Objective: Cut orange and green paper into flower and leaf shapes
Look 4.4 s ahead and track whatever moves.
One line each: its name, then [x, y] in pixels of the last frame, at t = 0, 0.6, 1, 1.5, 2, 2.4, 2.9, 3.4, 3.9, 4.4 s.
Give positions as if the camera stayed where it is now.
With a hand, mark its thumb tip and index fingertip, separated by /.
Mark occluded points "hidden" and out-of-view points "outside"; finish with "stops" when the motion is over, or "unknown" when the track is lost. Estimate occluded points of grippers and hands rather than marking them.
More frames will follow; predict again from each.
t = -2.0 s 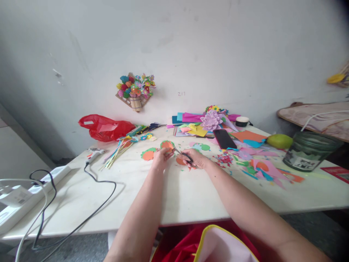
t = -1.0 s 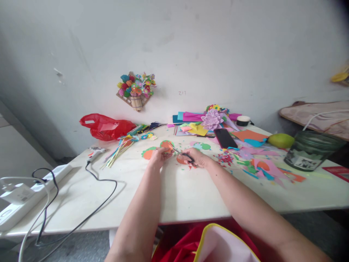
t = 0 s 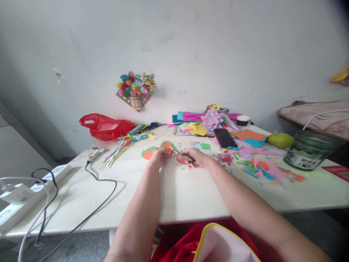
right hand: [178, 158]/[181, 160] [176, 156]/[180, 158] [175, 155]/[180, 157] stops

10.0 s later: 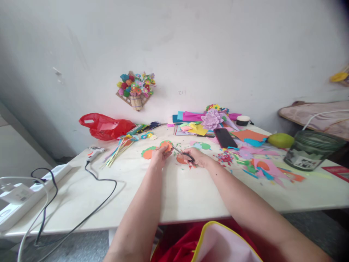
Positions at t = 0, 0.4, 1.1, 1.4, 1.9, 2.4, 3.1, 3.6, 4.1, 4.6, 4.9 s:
right hand: [178, 157]/[181, 159] [178, 157]/[181, 159] [177, 156]/[181, 158] [177, 156]/[181, 158] [178, 154]/[180, 157] [178, 154]/[180, 157] [177, 153]/[180, 156] [175, 152]/[179, 155] [174, 153]/[178, 156] stops

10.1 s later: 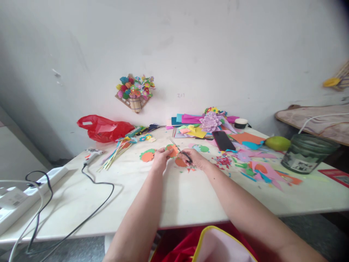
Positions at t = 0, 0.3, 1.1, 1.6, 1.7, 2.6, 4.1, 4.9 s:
black-handled scissors: [182, 153] [182, 153] [186, 148] [186, 147] [186, 147] [180, 152] stops
orange and green paper flower cutout: [171, 151] [170, 151] [178, 158] [177, 153] [177, 152] [167, 146] stops
left hand: [174, 149]/[167, 153] [173, 149]/[168, 152] [182, 157]/[177, 158] [181, 156]/[177, 155] [180, 155]/[177, 155] [170, 146]/[166, 147] stops
right hand: [174, 155]/[181, 158] [175, 156]/[181, 158] [181, 153]/[182, 147] [182, 154]/[182, 148] [181, 154]/[182, 148] [174, 155]/[180, 158] [171, 152]/[174, 158] [170, 154]/[175, 158]

